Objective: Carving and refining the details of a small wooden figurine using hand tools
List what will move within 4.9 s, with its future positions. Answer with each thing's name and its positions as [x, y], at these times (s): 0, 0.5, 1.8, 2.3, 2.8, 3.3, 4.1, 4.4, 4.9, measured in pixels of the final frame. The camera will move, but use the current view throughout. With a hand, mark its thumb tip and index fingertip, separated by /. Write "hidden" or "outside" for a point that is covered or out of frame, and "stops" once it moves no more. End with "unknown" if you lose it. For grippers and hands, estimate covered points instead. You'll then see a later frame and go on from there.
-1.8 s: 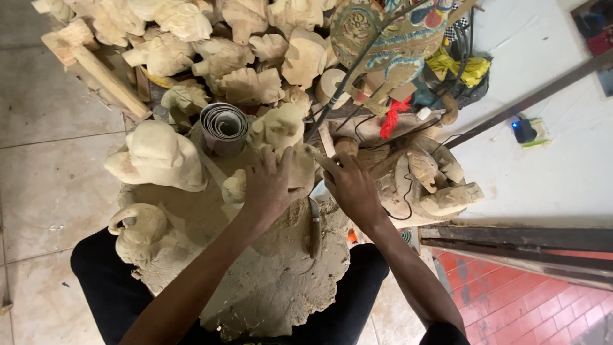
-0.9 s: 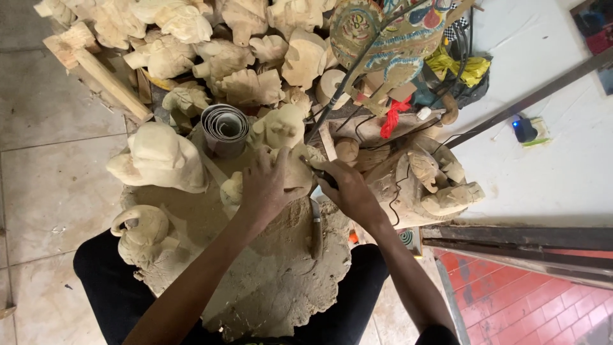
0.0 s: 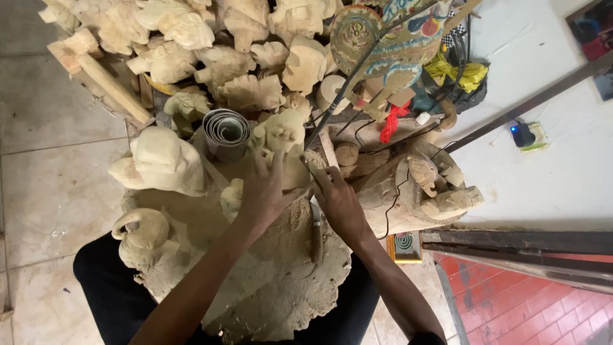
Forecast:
black corded rotary tool: [319, 185] [321, 184] [326, 178] [331, 171] [329, 176] [327, 187] [326, 191] [328, 190] [325, 182]

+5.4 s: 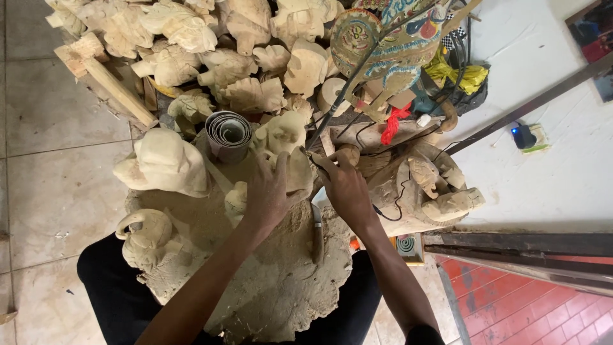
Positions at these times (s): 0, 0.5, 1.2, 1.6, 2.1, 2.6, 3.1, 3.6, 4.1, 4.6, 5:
carved wooden puppet head: [290, 177] [290, 176] [289, 175] [281, 176] [277, 181] [274, 183] [274, 180] [273, 182] [261, 178] stops
black corded rotary tool: [328, 174] [326, 184] [323, 190] [342, 182] [331, 193] [338, 198] [347, 190] [321, 195] [310, 215] [321, 209] [317, 196]
left hand: [307, 193]/[286, 153] [308, 192]/[285, 152] [309, 190]/[284, 152] [296, 190]/[277, 152] [294, 198]/[272, 157] [289, 195]/[269, 157] [288, 193]/[270, 154] [290, 195]/[269, 154] [278, 189]/[252, 152] [272, 181]/[245, 149] [273, 180]/[246, 149]
right hand: [319, 172]/[317, 164] [313, 188]/[311, 180] [308, 190]/[308, 182] [328, 182]/[329, 173] [326, 204]/[325, 182] [325, 207]/[335, 179] [338, 213]/[351, 182] [321, 221]/[329, 189] [320, 232]/[315, 208] [329, 229]/[322, 202] [328, 221]/[322, 186]

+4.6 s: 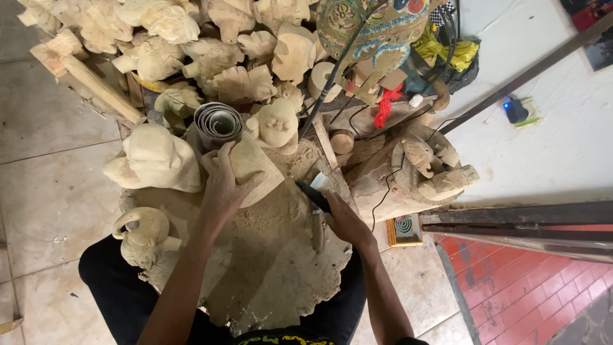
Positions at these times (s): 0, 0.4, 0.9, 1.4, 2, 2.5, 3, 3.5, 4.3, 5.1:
carved wooden puppet head: [251, 171] [251, 171] [248, 170] [250, 177] [258, 185] [248, 179] [256, 179] [260, 184] [261, 184] [267, 188]
black corded rotary tool: [315, 197] [310, 184] [307, 193] [325, 199] stops
small piece of sandpaper: [320, 182] [320, 182] [320, 182] [322, 180] [303, 193] [295, 182] [289, 173] [284, 166] hidden hidden
left hand: [265, 173]/[236, 142] [266, 172]/[236, 142] [257, 193]/[228, 143] [261, 211]/[225, 152] [264, 211]/[242, 155] [257, 205]/[240, 161] [266, 202]/[247, 156] [262, 200]/[244, 155] [265, 203]/[253, 155] [267, 211]/[264, 163]
right hand: [326, 217]/[318, 190] [324, 209]/[317, 175] [321, 194]/[325, 183] [329, 184]/[331, 165] [304, 172]/[297, 173] [255, 191]/[248, 169] [255, 191]/[250, 170] [275, 183]/[275, 167] [274, 179]/[271, 167] [282, 178]/[271, 170]

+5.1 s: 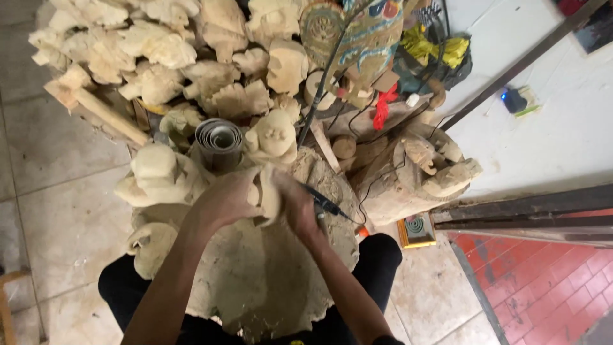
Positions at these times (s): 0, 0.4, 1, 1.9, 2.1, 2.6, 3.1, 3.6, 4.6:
carved wooden puppet head: [265, 194] [264, 191] [258, 186] [263, 186] [258, 184] [254, 186] [249, 186] [250, 187] [269, 185]
small piece of sandpaper: hidden hidden [271, 180] [283, 165] [282, 162] hidden hidden hidden hidden
left hand: [267, 216]/[261, 170] [264, 213]/[256, 167] [271, 211]/[256, 160] [269, 193]/[254, 154] [273, 182]/[239, 148] [264, 172]/[224, 154] [264, 174]/[228, 154] [257, 171]/[225, 153] [286, 190]/[263, 165]
right hand: [281, 183]/[270, 177] [284, 188]/[274, 176] [286, 178]/[278, 163] [285, 174]/[280, 160] [284, 171]/[280, 158] [264, 172]/[260, 160] [272, 193]/[262, 179] [274, 181]/[269, 171] [289, 187]/[287, 174]

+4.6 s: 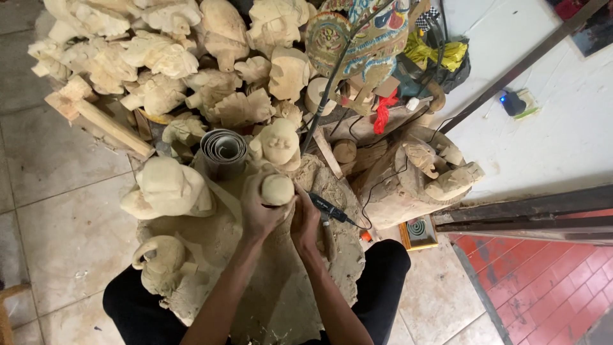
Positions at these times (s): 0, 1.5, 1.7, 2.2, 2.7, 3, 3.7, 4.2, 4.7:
left hand: [294, 199]/[271, 175] [300, 199]/[274, 174] [280, 188]/[247, 174] [276, 196]/[278, 177] [261, 194]/[262, 178] [262, 192]/[261, 177] stops
right hand: [297, 196]/[294, 183] [296, 195]/[292, 178] [294, 193]/[288, 177] [290, 187]/[286, 179] [283, 207]/[275, 194] [284, 192]/[274, 194] [285, 205]/[277, 191] [291, 213]/[288, 200] [282, 206]/[282, 188]

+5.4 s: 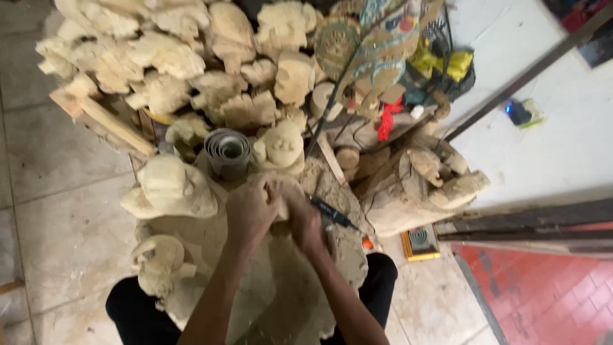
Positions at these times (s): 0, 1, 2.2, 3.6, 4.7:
right hand: [287, 195]/[280, 180] [294, 206]/[287, 191] [282, 208]/[272, 196] [304, 195]/[293, 181] [285, 211]/[277, 199]

